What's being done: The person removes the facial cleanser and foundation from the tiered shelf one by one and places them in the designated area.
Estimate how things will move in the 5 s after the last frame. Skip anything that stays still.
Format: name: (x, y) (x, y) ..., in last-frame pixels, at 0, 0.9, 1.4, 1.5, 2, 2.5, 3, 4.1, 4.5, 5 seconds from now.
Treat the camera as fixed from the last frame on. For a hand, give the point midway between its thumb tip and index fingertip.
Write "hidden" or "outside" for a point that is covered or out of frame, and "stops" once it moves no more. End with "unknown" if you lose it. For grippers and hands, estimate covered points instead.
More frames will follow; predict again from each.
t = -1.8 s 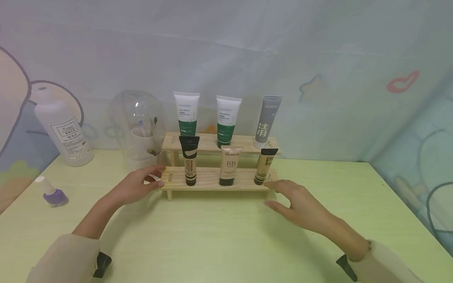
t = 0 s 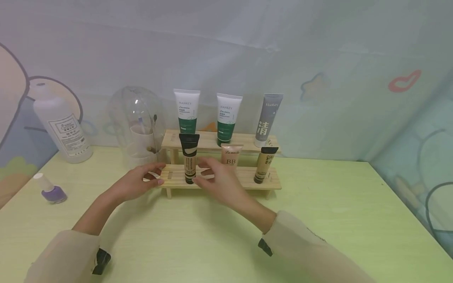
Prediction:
black and beige striped foundation tube: (190, 159) (189, 159) (189, 162) (190, 164) (199, 172) (221, 188) (254, 189) (308, 169) (306, 171) (301, 171)
right hand: (196, 168) (189, 161) (191, 164) (191, 167) (200, 176) (220, 189) (251, 189) (303, 168) (302, 168) (296, 167)

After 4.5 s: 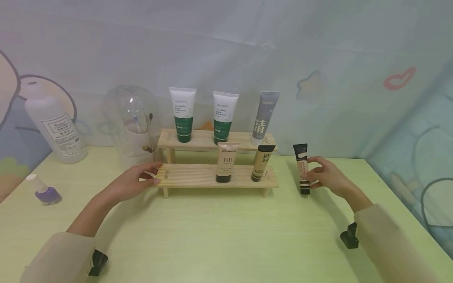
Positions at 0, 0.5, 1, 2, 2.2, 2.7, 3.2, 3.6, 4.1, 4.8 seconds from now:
black and beige striped foundation tube: (303, 169) (298, 169) (294, 169) stops
right hand: (299, 166) (293, 165) (289, 165) (291, 167) (293, 168) (298, 169) (295, 169) (285, 173) (271, 181) (245, 179)

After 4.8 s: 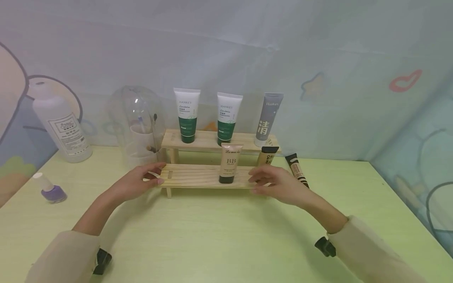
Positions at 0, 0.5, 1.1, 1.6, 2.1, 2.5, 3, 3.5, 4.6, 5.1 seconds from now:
pale pink BB cream tube: (229, 164) (229, 164) (229, 164) (229, 164) (230, 165) (234, 169) (241, 180) (264, 186) (313, 175) (321, 175)
right hand: (248, 180) (237, 172) (231, 166) (229, 163) (230, 165) (234, 167) (242, 176) (263, 183) (310, 171) (318, 170)

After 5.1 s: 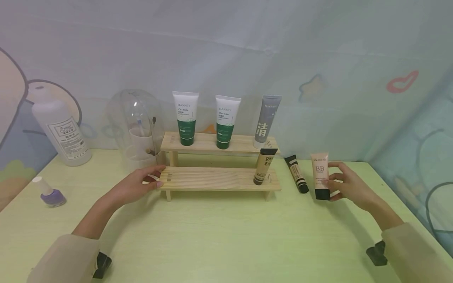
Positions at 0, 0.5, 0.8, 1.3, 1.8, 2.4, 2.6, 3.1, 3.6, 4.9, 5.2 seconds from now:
pale pink BB cream tube: (321, 176) (318, 179) (315, 181) (313, 180) (310, 176) (308, 174) (307, 174) stops
right hand: (317, 171) (314, 172) (312, 173) (310, 175) (308, 176) (305, 175) (305, 174) (306, 175) (309, 174) (267, 174) (263, 173)

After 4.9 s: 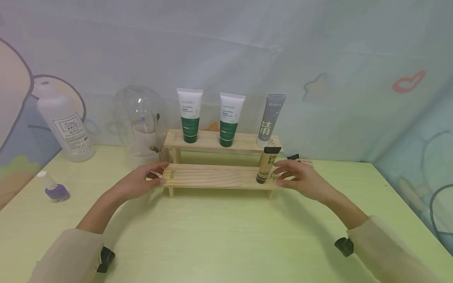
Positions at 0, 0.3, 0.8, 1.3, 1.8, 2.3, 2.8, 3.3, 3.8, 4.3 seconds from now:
gold foundation tube with black cap: (267, 165) (267, 165) (267, 164) (267, 165) (267, 165) (268, 166) (273, 168) (279, 169) (290, 166) (303, 167)
right hand: (270, 173) (266, 171) (263, 170) (261, 169) (260, 169) (262, 171) (265, 170) (272, 171) (286, 170) (298, 169)

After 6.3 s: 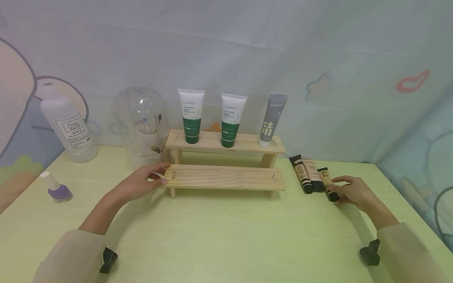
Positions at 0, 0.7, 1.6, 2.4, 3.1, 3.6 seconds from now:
right hand: (322, 181) (321, 178) (319, 176) (325, 174) (308, 165) (288, 165)

